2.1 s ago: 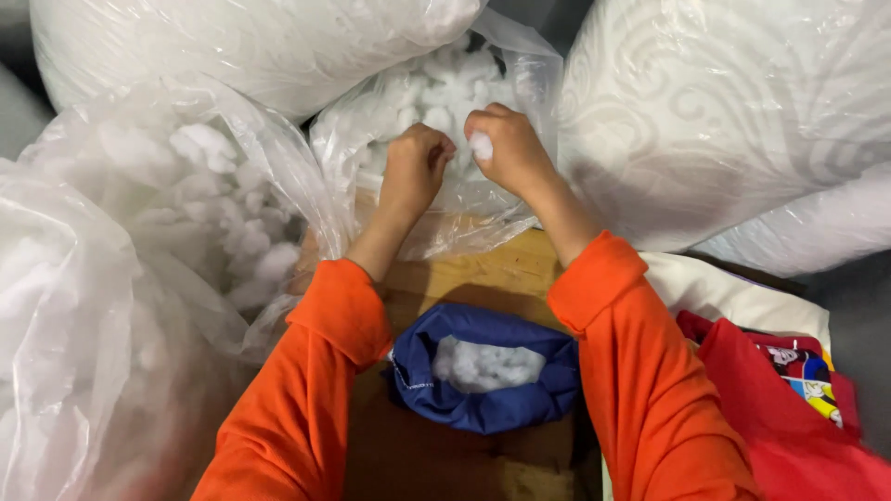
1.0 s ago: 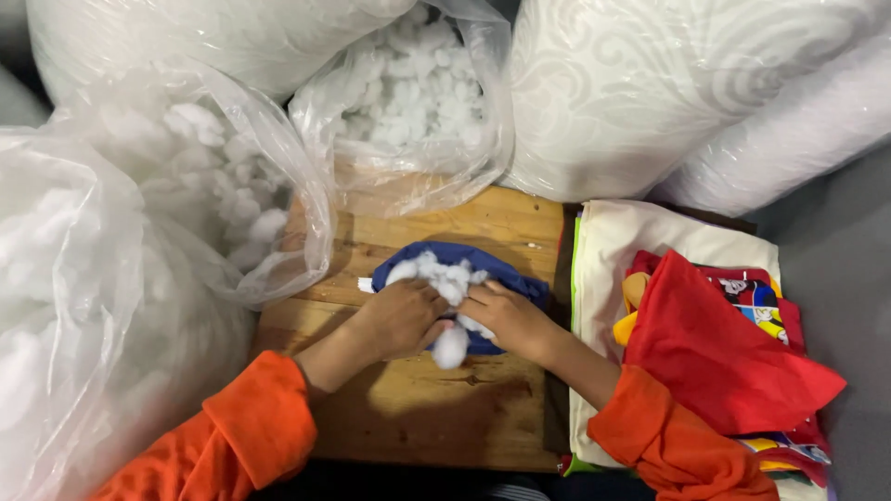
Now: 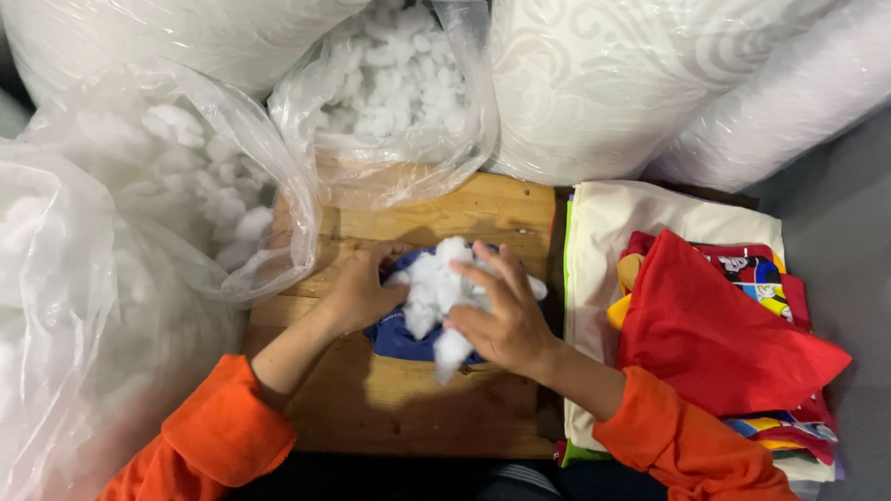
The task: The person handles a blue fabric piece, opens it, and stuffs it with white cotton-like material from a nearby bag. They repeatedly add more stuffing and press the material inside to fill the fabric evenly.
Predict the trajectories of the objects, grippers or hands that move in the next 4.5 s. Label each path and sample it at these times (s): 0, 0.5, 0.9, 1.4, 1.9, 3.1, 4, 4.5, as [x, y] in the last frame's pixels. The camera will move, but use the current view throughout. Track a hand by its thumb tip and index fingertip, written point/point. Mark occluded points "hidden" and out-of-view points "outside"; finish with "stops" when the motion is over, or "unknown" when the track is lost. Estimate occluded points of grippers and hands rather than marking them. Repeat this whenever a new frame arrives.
blue fabric cover: [448, 306] [456, 309] [451, 299] [462, 308] [452, 302] [458, 287] [456, 301] [450, 300]
handful of white stuffing: [445, 292] [446, 326] [446, 303] [482, 311] [469, 309] hidden hidden hidden
left hand: [412, 287]/[416, 253] [433, 297]/[458, 259] [409, 269]/[408, 239] [453, 317]/[468, 300] [442, 349]/[446, 328] [434, 292]/[443, 268] [451, 381]/[428, 331] [461, 348]/[448, 317]
right hand: [441, 320]/[456, 312] [458, 309]/[448, 305] [453, 406]/[450, 352] [502, 290]/[491, 282] [485, 332]/[478, 321] [462, 365]/[445, 312] [477, 358]/[482, 319] [468, 369]/[463, 329]

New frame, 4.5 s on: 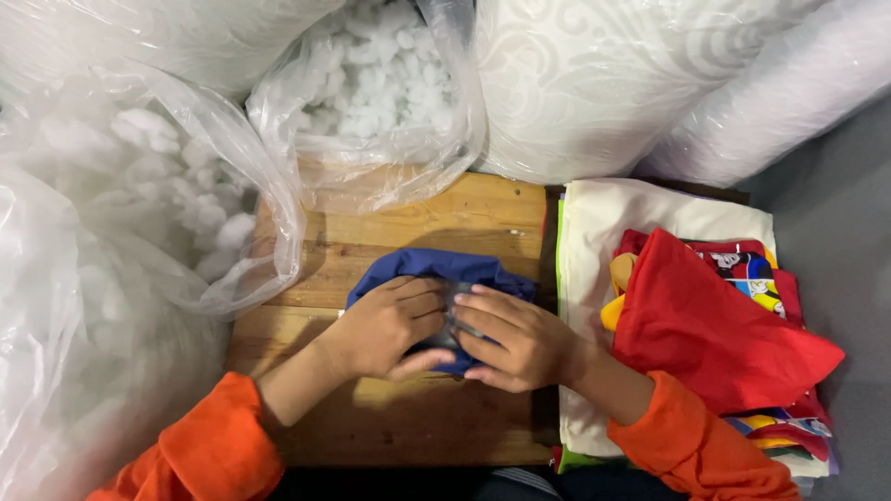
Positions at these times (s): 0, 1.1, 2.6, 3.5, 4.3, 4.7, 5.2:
blue fabric cover: [443, 306] [443, 310] [444, 308] [424, 295] [356, 321] [356, 321] [411, 311]
handful of white stuffing: hidden hidden hidden [404, 75] [441, 111] [444, 283] [441, 302]
left hand: [454, 360]/[440, 327] [389, 274]/[357, 274] [464, 387]/[430, 322] [407, 357]/[392, 326] [417, 255]/[344, 153] [460, 304]/[453, 229] [410, 308]/[417, 285]
right hand: [462, 381]/[456, 339] [451, 399]/[437, 324] [472, 389]/[471, 320] [403, 139]/[378, 55] [457, 164]/[463, 128] [454, 314]/[442, 299] [464, 307]/[453, 291]

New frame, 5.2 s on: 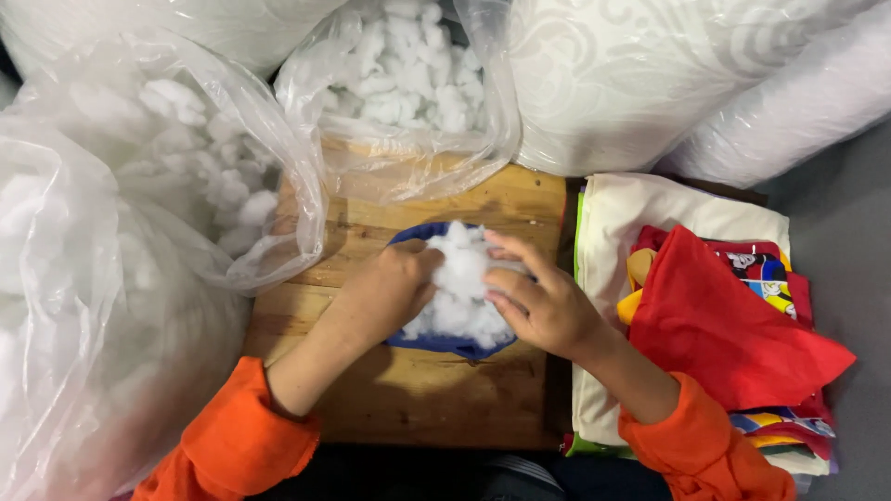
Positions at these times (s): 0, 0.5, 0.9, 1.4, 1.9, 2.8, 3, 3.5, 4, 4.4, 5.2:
blue fabric cover: [448, 294] [463, 294] [461, 287] [465, 268] [464, 291] [481, 310] [472, 315] [484, 301] [478, 315] [481, 311] [487, 311]
handful of white stuffing: [462, 288] [453, 303] [451, 300] [492, 300] [492, 300] [492, 298] hidden hidden hidden hidden hidden
left hand: [428, 293]/[437, 271] [442, 276]/[433, 267] [426, 266]/[436, 241] [481, 334]/[485, 285] [459, 307]/[452, 282] [450, 401]/[476, 333] [429, 344]/[459, 335] [470, 369]/[459, 313] [462, 328]/[470, 316] [421, 269]/[438, 238] [451, 363]/[415, 323]
right hand: [487, 294]/[477, 278] [453, 335]/[458, 314] [446, 316]/[450, 308] [525, 256]/[514, 252] [530, 329]/[550, 313] [486, 331]/[475, 314] [483, 364]/[476, 330] [510, 367]/[504, 317] [490, 328]/[494, 323] [465, 345]/[455, 334] [497, 390]/[512, 339]

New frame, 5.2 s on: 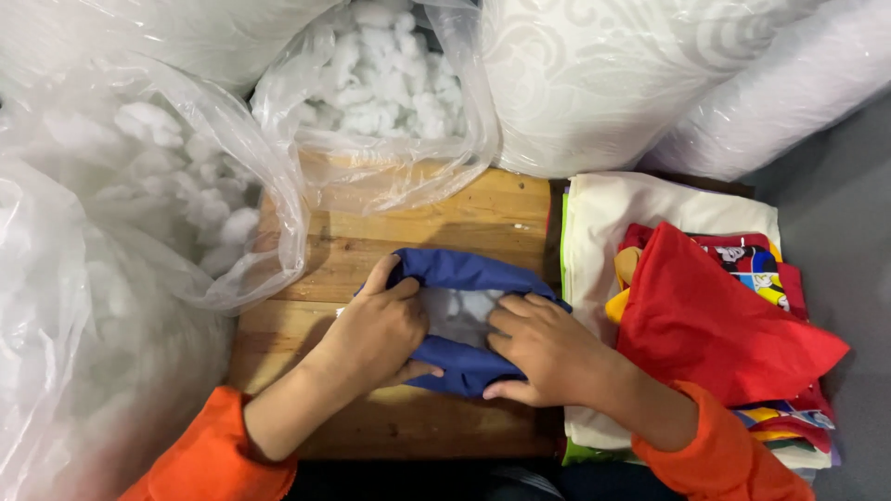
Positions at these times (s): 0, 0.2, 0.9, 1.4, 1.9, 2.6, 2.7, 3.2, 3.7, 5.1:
blue fabric cover: [459, 320] [442, 301] [427, 307] [441, 305] [447, 320] [454, 319] [457, 313] [443, 318] [444, 316] [452, 319]
left hand: [436, 372]/[398, 334] [417, 329]/[403, 331] [422, 390]/[438, 316] [413, 370]/[419, 317] [396, 347]/[438, 325] [403, 374]/[413, 334] [400, 315]/[407, 320] [423, 403]/[421, 337] [419, 385]/[418, 339] [439, 387]/[417, 324]
right hand: [483, 397]/[497, 345] [493, 371]/[493, 329] [467, 379]/[458, 327] [458, 405]/[435, 328] [448, 408]/[431, 327] [446, 397]/[436, 334] [452, 389]/[467, 350] [461, 389]/[459, 352] [473, 387]/[465, 336] [441, 408]/[431, 336]

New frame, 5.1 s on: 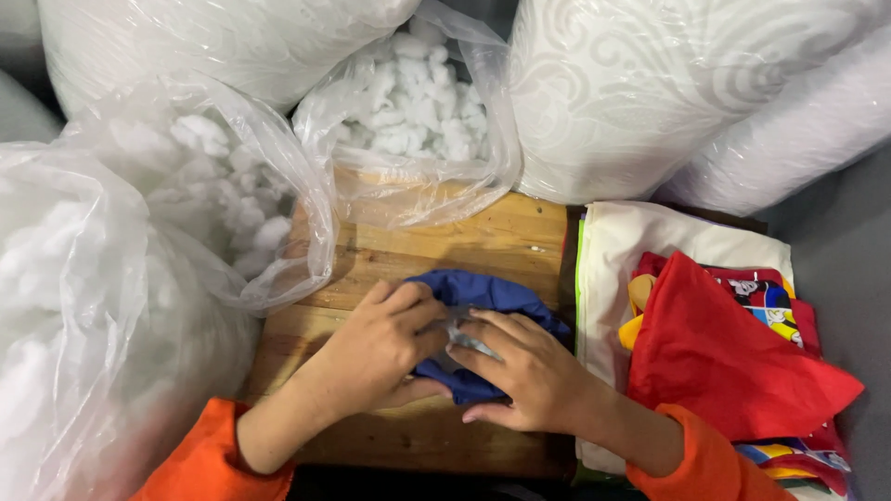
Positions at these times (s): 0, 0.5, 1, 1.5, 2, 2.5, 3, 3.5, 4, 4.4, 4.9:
blue fabric cover: [473, 334] [460, 334] [442, 310] [437, 299] [415, 327] [415, 327] [423, 329] [429, 328] [422, 325] [443, 331] [445, 335]
handful of white stuffing: hidden hidden hidden [425, 139] [479, 167] [459, 319] [449, 315] [460, 329] [442, 321] [449, 330] [472, 331]
left hand: [460, 399]/[440, 337] [405, 301]/[426, 274] [405, 283]/[403, 260] [412, 280]/[418, 272] [433, 293]/[372, 186] [467, 360]/[479, 270] [441, 359]/[462, 277] [428, 331]/[437, 315] [426, 324]/[424, 295] [424, 341]/[403, 352] [429, 360]/[448, 336]
right hand: [458, 421]/[451, 350] [460, 400]/[462, 355] [436, 117]/[439, 70] [438, 153]/[423, 140] [494, 204]/[487, 197] [444, 363]/[454, 319] [464, 315]/[474, 319] [484, 323]/[480, 320] [462, 333]/[447, 328] [464, 339]/[485, 343] [483, 368]/[497, 352]

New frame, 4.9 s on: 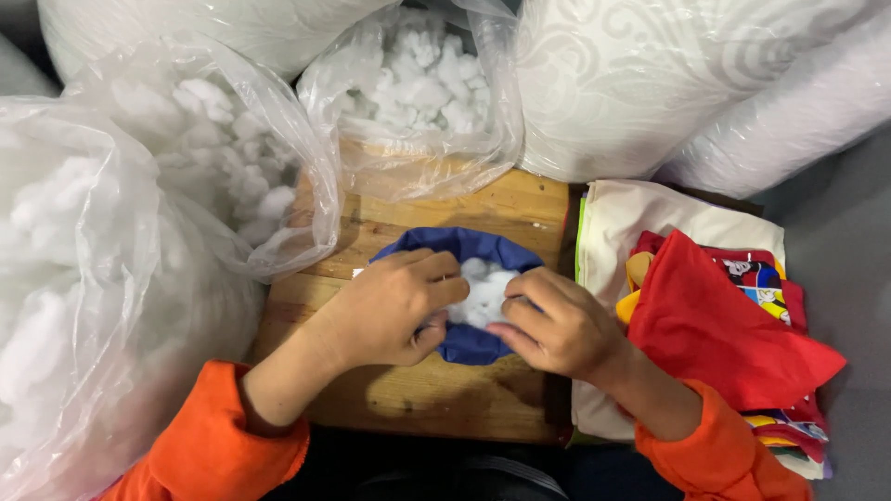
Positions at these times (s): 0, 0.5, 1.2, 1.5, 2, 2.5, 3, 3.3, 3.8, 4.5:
blue fabric cover: [457, 294] [469, 296] [465, 313] [459, 304] [476, 293] [476, 299] [464, 308] [468, 307] [462, 303] [472, 298]
left hand: [438, 321]/[456, 299] [432, 335]/[431, 309] [469, 334]/[455, 326] [470, 318]/[445, 309] [444, 329]/[427, 317] [421, 309]/[426, 301] [416, 364]/[438, 310] [422, 318]/[423, 312] [451, 316]/[455, 303] [438, 363]/[451, 304]
right hand: [491, 329]/[504, 314] [495, 355]/[497, 320] [477, 386]/[482, 333] [481, 381]/[465, 332] [510, 359]/[517, 330] [513, 354]/[520, 325] [488, 384]/[487, 317] [496, 377]/[499, 320] [472, 368]/[468, 315] [472, 369]/[468, 297]

